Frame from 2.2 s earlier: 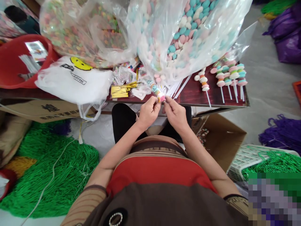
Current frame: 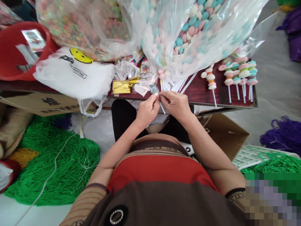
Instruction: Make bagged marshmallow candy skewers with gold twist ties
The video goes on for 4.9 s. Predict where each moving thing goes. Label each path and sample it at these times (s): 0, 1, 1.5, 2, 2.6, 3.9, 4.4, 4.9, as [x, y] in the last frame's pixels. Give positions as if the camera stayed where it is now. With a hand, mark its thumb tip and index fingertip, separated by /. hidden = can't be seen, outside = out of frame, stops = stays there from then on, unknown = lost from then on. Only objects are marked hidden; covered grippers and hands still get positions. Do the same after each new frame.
marshmallow candy skewer: [157, 95] [158, 95] [157, 97] [157, 96] [156, 96] [163, 91] [160, 94] [160, 91]
small clear printed candy bag: [153, 89] [147, 86] [145, 91] [145, 91] [146, 90] [159, 86] [156, 89] [157, 85]
left hand: [160, 99]/[156, 106] [150, 86]/[157, 88] [150, 85]/[157, 89] [153, 87]/[158, 86] [151, 88]/[154, 86] [164, 94]/[158, 98] [157, 99]/[155, 102] [158, 97]/[158, 101]
right hand: [161, 96]/[156, 96] [173, 94]/[169, 91] [166, 102]/[162, 96] [162, 104]/[161, 102] [159, 103]/[157, 102] [169, 98]/[163, 95] [165, 102]/[163, 96] [163, 99]/[162, 92]

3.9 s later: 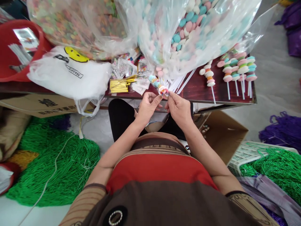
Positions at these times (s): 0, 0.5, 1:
left hand: [162, 92]/[156, 97] [156, 98]/[154, 101] [157, 95]/[156, 99]
right hand: [168, 96]/[161, 93] [164, 100]/[162, 95] [162, 98]/[161, 91]

